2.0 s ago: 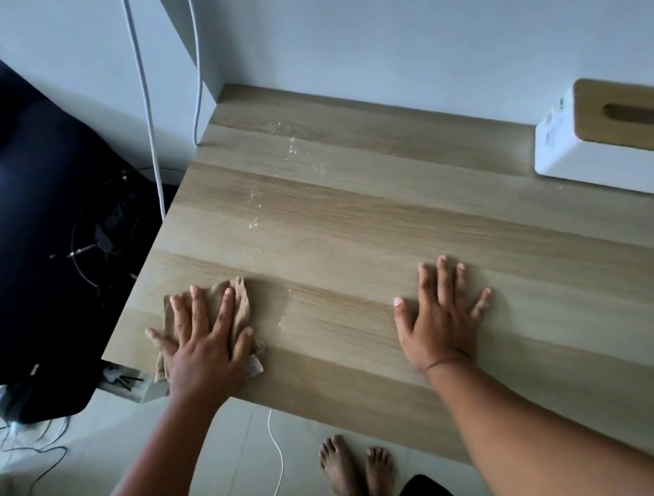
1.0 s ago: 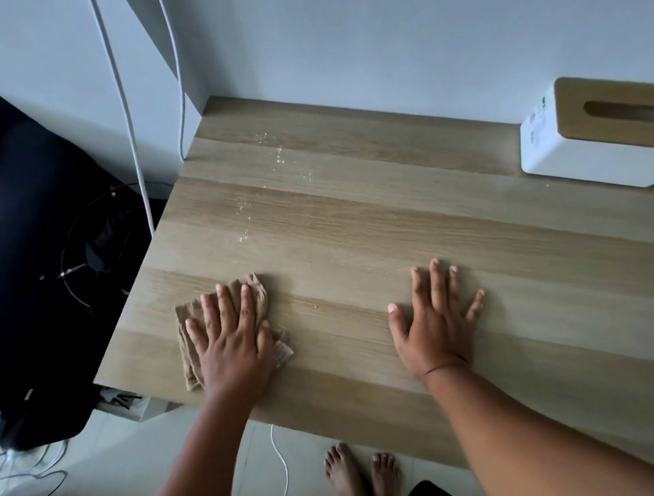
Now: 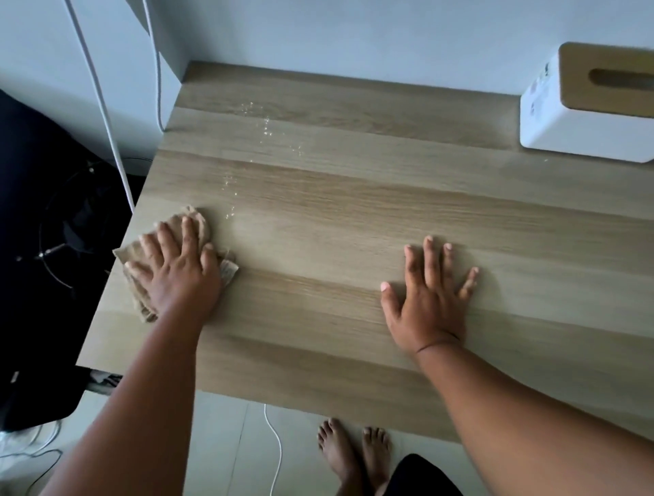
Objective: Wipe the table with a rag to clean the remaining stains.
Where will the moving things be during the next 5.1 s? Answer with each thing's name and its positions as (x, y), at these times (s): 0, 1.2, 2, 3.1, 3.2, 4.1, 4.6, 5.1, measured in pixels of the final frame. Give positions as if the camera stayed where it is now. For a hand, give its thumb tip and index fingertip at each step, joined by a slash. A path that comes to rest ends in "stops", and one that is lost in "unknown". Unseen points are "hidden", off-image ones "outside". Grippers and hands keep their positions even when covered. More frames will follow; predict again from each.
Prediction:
tan cloth rag: (172, 264) (215, 279) (196, 230) (241, 216) (252, 242) (260, 189) (230, 174) (287, 244)
left hand: (205, 249)/(183, 221) (247, 290)/(249, 251) (231, 226)/(209, 195) (274, 219)/(265, 185) (286, 252)/(279, 216) (297, 199)/(286, 165) (270, 175)/(245, 148) (314, 266)/(315, 231)

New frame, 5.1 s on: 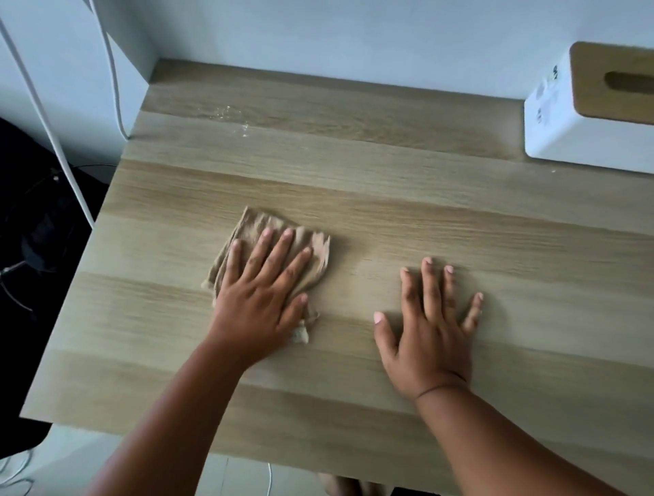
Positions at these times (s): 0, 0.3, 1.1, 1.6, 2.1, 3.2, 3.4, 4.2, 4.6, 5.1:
tan cloth rag: (268, 269) (201, 246) (208, 300) (242, 161) (183, 179) (238, 126) (321, 188) (247, 103) (380, 135) (275, 200)
left hand: (300, 293)/(300, 252) (241, 260)/(227, 219) (244, 319)/(237, 273) (281, 168)/(269, 135) (227, 187)/(195, 150) (283, 138)/(261, 105) (358, 218)/(352, 174) (294, 103)/(262, 81) (424, 153)/(408, 113) (310, 224)/(301, 180)

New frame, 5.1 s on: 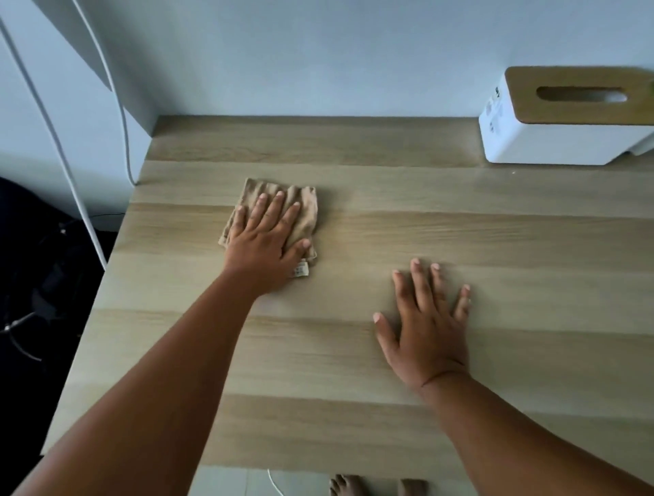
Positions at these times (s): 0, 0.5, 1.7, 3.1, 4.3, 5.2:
tan cloth rag: (272, 223) (283, 319) (438, 392) outside outside outside
white tissue box with wooden lid: (568, 114) (568, 114) (568, 114) (568, 114) (567, 110) (518, 102)
left hand: (305, 240)/(293, 203) (323, 320)/(297, 274) (363, 381)/(340, 334) (499, 312)/(458, 282) (558, 122)/(518, 93) (508, 108)/(462, 89)
right hand: (379, 316)/(399, 276) (379, 315)/(399, 272) (376, 380)/(377, 333) outside (636, 120)/outside (581, 115)/(612, 101)

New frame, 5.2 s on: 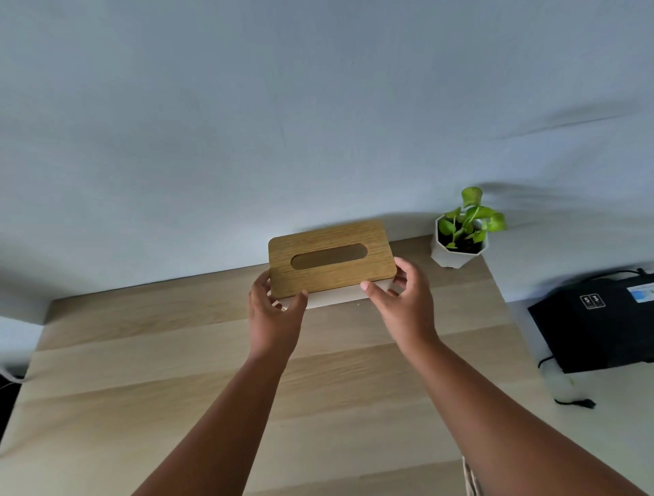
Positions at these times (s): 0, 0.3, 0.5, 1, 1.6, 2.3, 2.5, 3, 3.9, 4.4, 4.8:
tan cloth rag: (471, 483) (471, 483) (471, 483) (471, 483) (471, 483) (471, 483) (471, 483) (471, 483) outside (425, 366) (383, 311)
white tissue box with wooden lid: (331, 263) (283, 277) (248, 284) (200, 285) (193, 285) stops
left hand: (304, 290)/(275, 271) (251, 309)/(225, 288) (215, 318)/(189, 297) (168, 317)/(138, 297) (162, 313)/(131, 293) (178, 337)/(139, 331) (213, 374)/(180, 356) (280, 443)/(257, 394) (295, 432)/(263, 395) stops
right hand: (365, 283)/(395, 259) (312, 297)/(344, 271) (275, 304)/(307, 278) (223, 306)/(255, 282) (214, 306)/(247, 284) (252, 331)/(275, 307) (295, 374)/(310, 351) (412, 468)/(420, 445) (459, 484)/(475, 427) (405, 350)/(413, 317) (363, 297)/(376, 271)

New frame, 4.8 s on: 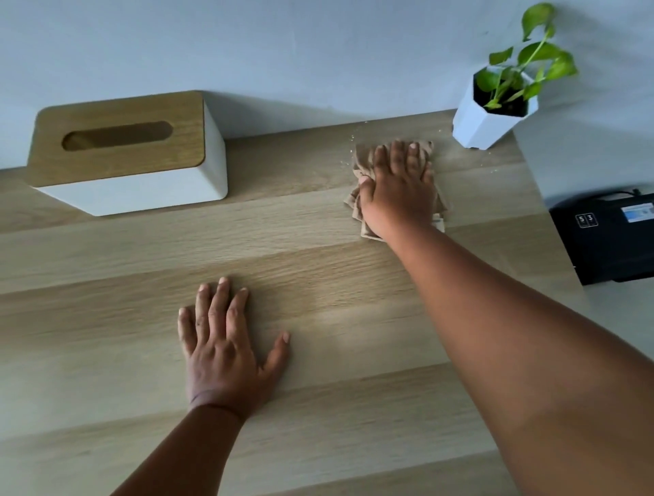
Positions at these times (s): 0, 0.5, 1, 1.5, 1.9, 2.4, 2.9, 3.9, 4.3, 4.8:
tan cloth rag: (395, 190) (415, 251) (343, 175) (407, 229) (345, 168) (396, 254) (357, 190) (400, 243) (490, 291) (462, 192)
right hand: (367, 180)/(382, 150) (389, 248)/(390, 209) (311, 170)/(319, 141) (367, 226)/(378, 188) (304, 163)/(323, 137) (370, 258)/(365, 222) (317, 187)/(334, 156) (366, 252)/(380, 212) (450, 300)/(483, 250) (429, 175)/(463, 153)

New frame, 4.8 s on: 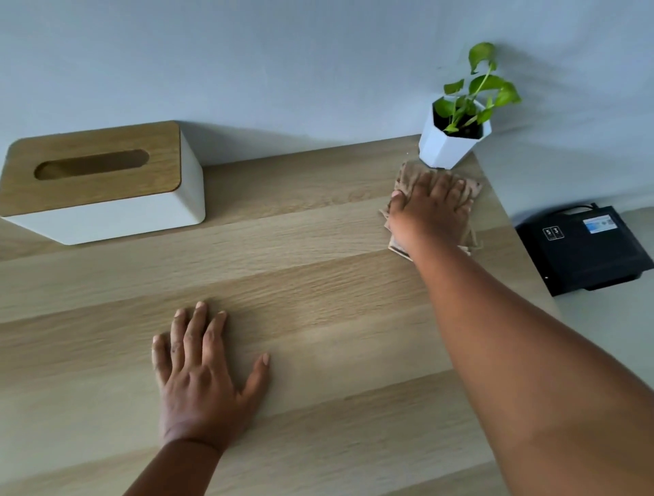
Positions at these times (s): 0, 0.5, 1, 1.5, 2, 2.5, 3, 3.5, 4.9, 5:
tan cloth rag: (434, 211) (457, 248) (392, 189) (405, 227) (449, 230) (401, 331) (372, 204) (338, 274) (368, 223) (354, 214)
right hand: (400, 194)/(429, 174) (419, 237)/(441, 208) (360, 183)/(374, 155) (374, 228)/(383, 195) (413, 212)/(445, 193) (367, 344)/(378, 294) (333, 199)/(370, 176) (315, 296)/(314, 248) (327, 224)/(356, 191) (313, 214)/(343, 182)

